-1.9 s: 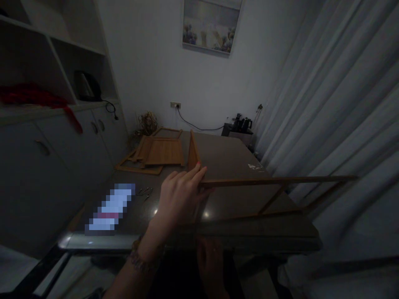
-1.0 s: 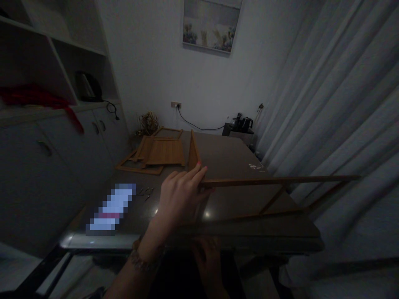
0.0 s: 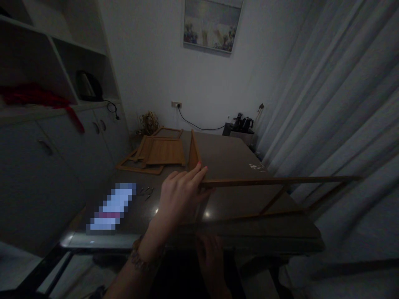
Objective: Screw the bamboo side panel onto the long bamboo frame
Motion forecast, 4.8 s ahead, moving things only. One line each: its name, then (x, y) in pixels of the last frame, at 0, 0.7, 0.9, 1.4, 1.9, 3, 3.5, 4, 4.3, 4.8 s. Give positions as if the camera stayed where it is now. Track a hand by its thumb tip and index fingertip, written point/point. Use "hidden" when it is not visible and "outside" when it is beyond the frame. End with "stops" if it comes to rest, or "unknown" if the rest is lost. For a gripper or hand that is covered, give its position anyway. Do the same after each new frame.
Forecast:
right hand: (199, 243)/(196, 237) (196, 243)/(193, 234) (193, 247)/(192, 239) (202, 241)/(201, 228) (198, 247)/(195, 240) (197, 242)/(193, 235) (197, 244)/(196, 235) (196, 240)/(197, 232) (195, 247)/(199, 234) (195, 245)/(191, 243)

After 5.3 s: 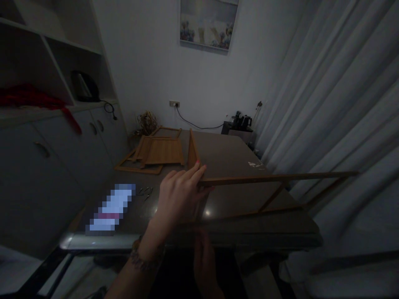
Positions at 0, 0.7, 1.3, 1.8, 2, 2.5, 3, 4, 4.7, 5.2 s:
right hand: (199, 241)/(195, 232) (200, 236)/(195, 233) (197, 241)/(195, 233) (199, 236)/(198, 241) (196, 238)/(194, 236) (193, 243)/(194, 235) (198, 243)/(195, 238) (198, 240)/(195, 237) (199, 240)/(195, 237) (195, 243)/(191, 237)

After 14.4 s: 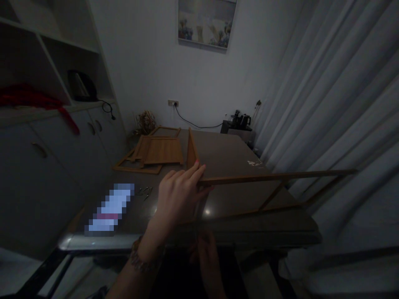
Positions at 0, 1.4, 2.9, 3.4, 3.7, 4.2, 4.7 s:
right hand: (201, 236)/(199, 234) (206, 236)/(193, 244) (197, 241)/(197, 235) (200, 239)/(198, 241) (201, 238)/(199, 236) (198, 240)/(195, 234) (195, 241)/(189, 237)

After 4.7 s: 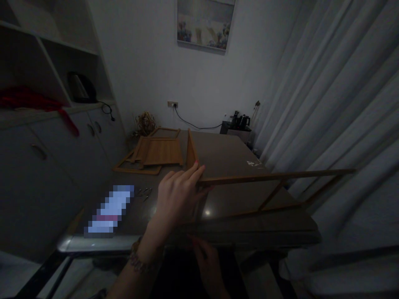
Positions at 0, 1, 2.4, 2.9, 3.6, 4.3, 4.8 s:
right hand: (194, 241)/(188, 237) (196, 245)/(192, 233) (202, 240)/(202, 229) (201, 244)/(198, 235) (203, 238)/(197, 232) (198, 244)/(193, 240) (191, 248)/(194, 239)

